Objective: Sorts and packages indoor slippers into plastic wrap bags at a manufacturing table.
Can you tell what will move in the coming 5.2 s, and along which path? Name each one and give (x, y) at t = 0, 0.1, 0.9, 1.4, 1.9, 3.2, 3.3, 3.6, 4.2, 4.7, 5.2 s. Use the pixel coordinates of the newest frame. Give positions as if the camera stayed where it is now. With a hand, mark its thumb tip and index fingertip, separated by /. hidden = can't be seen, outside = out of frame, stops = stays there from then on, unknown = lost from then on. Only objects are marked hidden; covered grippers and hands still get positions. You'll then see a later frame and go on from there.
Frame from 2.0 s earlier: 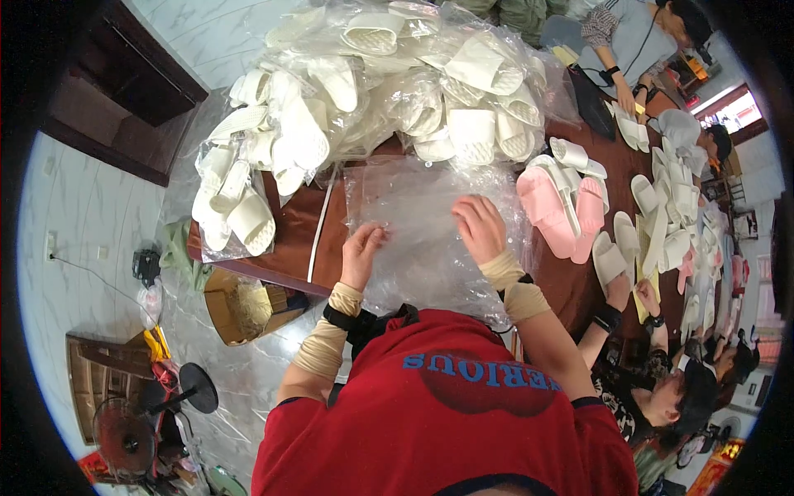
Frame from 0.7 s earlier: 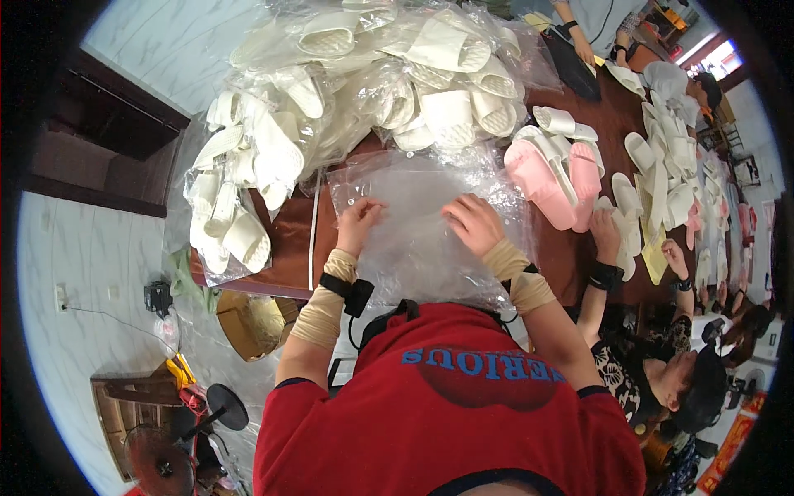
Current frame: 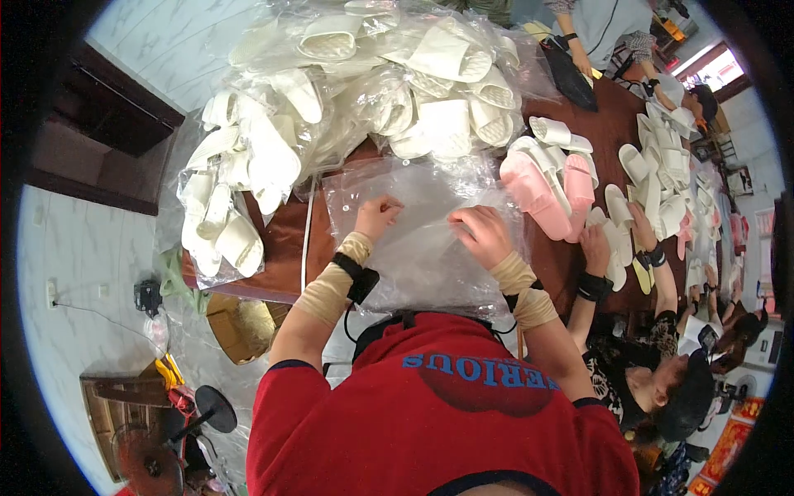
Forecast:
stack of clear plastic bags: (428, 242) (428, 243) (413, 244) (419, 248) (431, 249) (430, 256) (429, 258) (439, 263) (450, 259) (449, 266) (476, 256)
left hand: (398, 212)/(398, 207) (391, 212)/(395, 209) (337, 227)/(330, 224) (380, 245)/(383, 240) (367, 207)/(365, 199) (377, 209)/(376, 201) (387, 217)/(387, 208) (376, 259)/(378, 251) (387, 210)/(380, 205) (426, 279)/(427, 269) (344, 234)/(330, 225)
right hand: (461, 229)/(458, 220) (461, 226)/(456, 212) (439, 231)/(435, 225) (442, 227)/(439, 222) (464, 241)/(459, 232) (458, 237)/(456, 229) (455, 234)/(453, 226) (483, 278)/(482, 272) (491, 250)/(482, 236) (476, 244)/(472, 241) (565, 226)/(564, 193)

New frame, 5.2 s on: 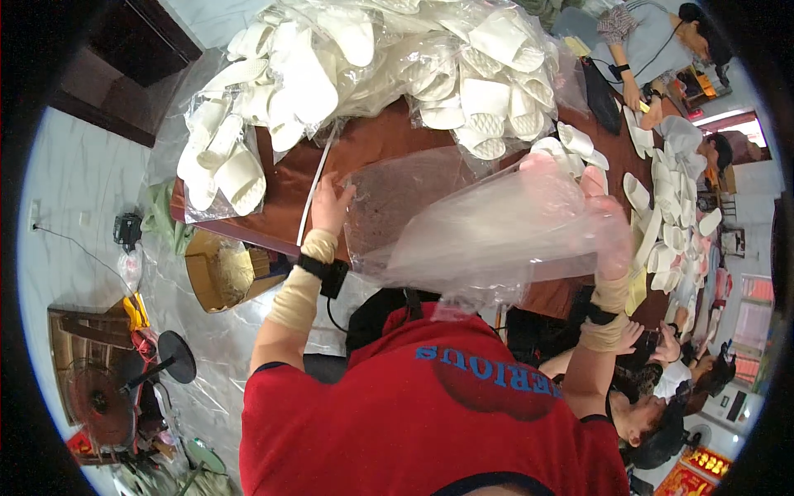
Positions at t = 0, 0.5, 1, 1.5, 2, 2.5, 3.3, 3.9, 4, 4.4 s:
stack of clear plastic bags: (496, 236) (449, 228) (545, 208) (515, 226) (441, 224) (437, 227) (441, 234) (430, 214) (418, 215) (409, 212)
left hand: (357, 189)/(344, 177) (377, 165)/(375, 158) (362, 136)/(354, 119) (383, 177)/(367, 166) (381, 199)/(388, 181) (373, 181)/(384, 183) (384, 213)/(377, 185) (341, 190)/(333, 182) (336, 202)/(336, 195) (330, 218)/(324, 199)
right hand: (587, 225)/(591, 195) (483, 174)/(475, 158) (691, 193)/(698, 165) (559, 151)/(546, 122) (445, 160)/(435, 144) (428, 168)/(422, 155) (420, 185)/(414, 146) (420, 156)/(414, 134) (396, 156)/(388, 135) (360, 164)/(352, 142)

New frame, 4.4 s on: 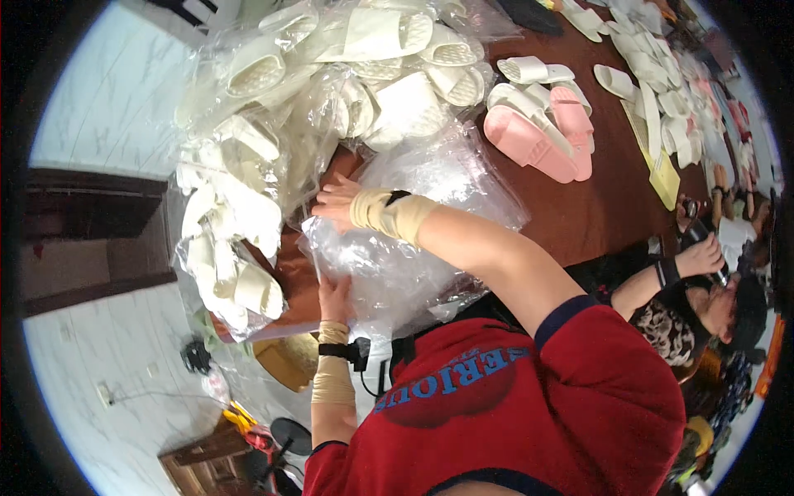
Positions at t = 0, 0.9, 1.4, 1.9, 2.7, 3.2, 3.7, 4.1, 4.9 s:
stack of clear plastic bags: (409, 236) (406, 235) (400, 229) (390, 231) (377, 240) (379, 235) (376, 233) (367, 245) (367, 245)
bagged pair of white slippers: (242, 211) (242, 211) (242, 211) (242, 211) (242, 211) (242, 211) (242, 211) (242, 211) (304, 197)
left hand: (347, 278)/(333, 263) (336, 269)/(317, 244) (361, 280)/(349, 251) (329, 263)/(296, 251) (360, 297)/(344, 265) (366, 310)/(357, 275) (361, 255)/(352, 224) (322, 254)/(292, 239) (233, 271)/(230, 257)
right hand: (339, 226)/(321, 212) (489, 247)/(499, 231) (502, 201)/(503, 195) (487, 205)/(490, 207) (462, 252)/(457, 221) (459, 267)/(446, 239) (415, 207)/(403, 175) (427, 212)/(411, 185) (432, 222)/(421, 199)

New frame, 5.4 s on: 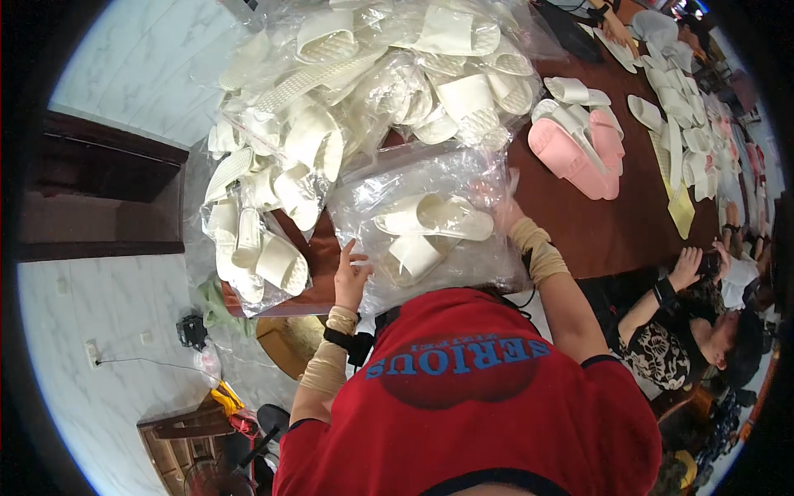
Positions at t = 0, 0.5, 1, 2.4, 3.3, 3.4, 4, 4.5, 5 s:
bagged pair of white slippers: (428, 232) (424, 233) (421, 233) (418, 226) (568, 165) (571, 157) (455, 225) (459, 214) (456, 211)
left hand: (367, 268)/(353, 244) (363, 266)/(354, 252) (364, 266)/(360, 258) (356, 265)/(341, 243) (373, 240)/(358, 216) (373, 240)/(358, 216) unknown
right hand: (484, 206)/(475, 192) (520, 203)/(515, 210) (467, 219)/(472, 201) (460, 215)/(457, 194) (610, 189)/(618, 168) (619, 184)/(630, 162) (495, 217)/(497, 201) (506, 210)/(504, 193) (501, 207)/(502, 192)

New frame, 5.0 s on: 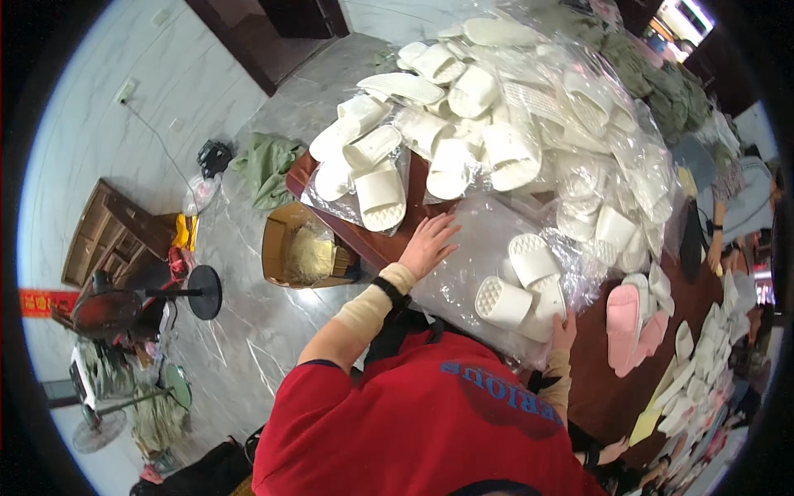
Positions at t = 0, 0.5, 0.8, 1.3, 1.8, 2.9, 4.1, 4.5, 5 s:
bagged pair of white slippers: (524, 288) (533, 295) (521, 277) (516, 272) stops
bagged pair of white slippers: (368, 180) (374, 178) (394, 188) (396, 219) (371, 188) (563, 283) (553, 283) stops
left hand: (455, 249)/(459, 227) (332, 185)/(328, 171) (347, 173)/(337, 154) (328, 155)/(323, 137) (341, 142)/(346, 131) (266, 257)/(268, 251) (270, 282)/(273, 282) (296, 170)/(302, 165) (425, 221)/(436, 220)
right hand: (555, 316)/(563, 307) (576, 321)/(587, 312) (517, 283)/(525, 274) (385, 191)/(404, 176) (363, 173)/(368, 176) (582, 306)/(587, 296) (438, 250)/(433, 246) (485, 288)/(482, 280) (565, 398)/(565, 390)

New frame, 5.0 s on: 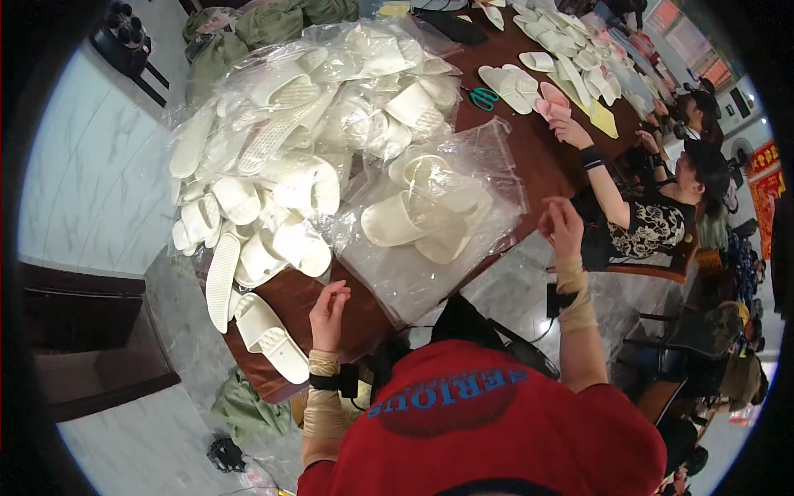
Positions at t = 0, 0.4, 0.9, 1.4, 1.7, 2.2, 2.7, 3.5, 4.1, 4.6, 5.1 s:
bagged pair of white slippers: (416, 223) (416, 223) (416, 223) (439, 207) stops
bagged pair of white slippers: (444, 192) (444, 192) (437, 191) (374, 260) (312, 300) (316, 304) (319, 318) stops
teal-handled scissors: (480, 97) (480, 97) (480, 97) (480, 97) (480, 97) (480, 97) (483, 134) (478, 225) (454, 219) (482, 193) (502, 173)
left hand: (341, 295)/(342, 283) (364, 288)/(360, 277) (408, 235)/(386, 197) (310, 288)/(279, 281) (265, 355)/(249, 359) (334, 321)/(312, 314) (407, 251)/(407, 236) (401, 241)/(399, 238) (397, 249)/(393, 245) (417, 349)/(414, 348) (344, 463)/(343, 463)
right hand: (551, 204)/(543, 202) (488, 104)/(487, 99) (515, 141)/(511, 149) (481, 202)/(474, 194) (482, 201)/(476, 195) (486, 117)/(484, 115) (488, 142)/(490, 138) (481, 237)/(473, 201) (463, 224)/(449, 202) (492, 160)/(486, 148) (467, 150)/(463, 146)

